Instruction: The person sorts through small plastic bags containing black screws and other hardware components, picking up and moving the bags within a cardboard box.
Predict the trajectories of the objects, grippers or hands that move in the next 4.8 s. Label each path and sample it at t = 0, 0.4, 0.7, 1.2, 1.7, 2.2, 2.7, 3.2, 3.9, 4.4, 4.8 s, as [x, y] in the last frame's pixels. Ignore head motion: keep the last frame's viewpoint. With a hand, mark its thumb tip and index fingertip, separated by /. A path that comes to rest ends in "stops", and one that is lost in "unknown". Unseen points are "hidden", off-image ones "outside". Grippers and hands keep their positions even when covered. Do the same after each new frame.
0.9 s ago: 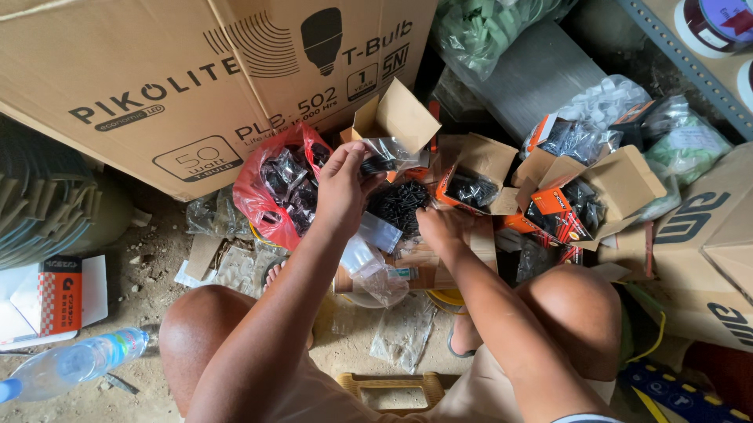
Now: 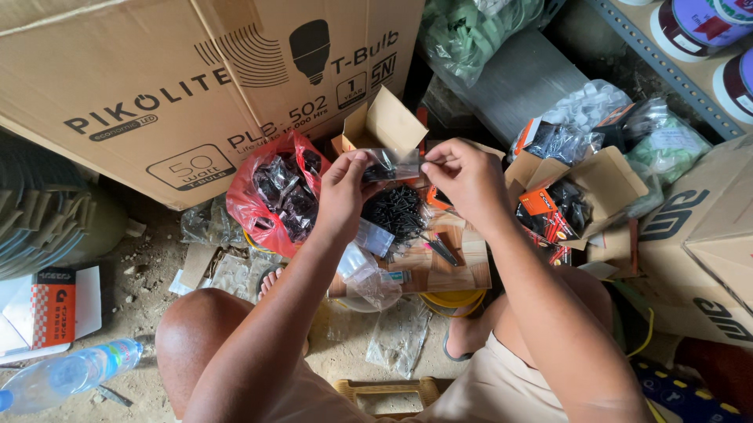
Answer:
left hand: [361, 153]/[372, 153] [367, 155]/[377, 155] [361, 156]/[373, 154] [358, 154]/[370, 152] [350, 152]/[362, 150] [349, 152]/[359, 150] [346, 150]/[358, 146] [361, 151]/[372, 150] [371, 156]/[384, 156] [378, 160]/[389, 162] [374, 159]/[384, 163]
right hand: [427, 166]/[430, 159] [408, 171]/[407, 167] [404, 169]/[393, 160] [408, 169]/[403, 161] [402, 200]/[403, 204] [410, 225]/[411, 227] [401, 186]/[402, 184] [435, 162]/[427, 155] [410, 171]/[416, 154] [405, 174]/[403, 164] [400, 176]/[400, 164]

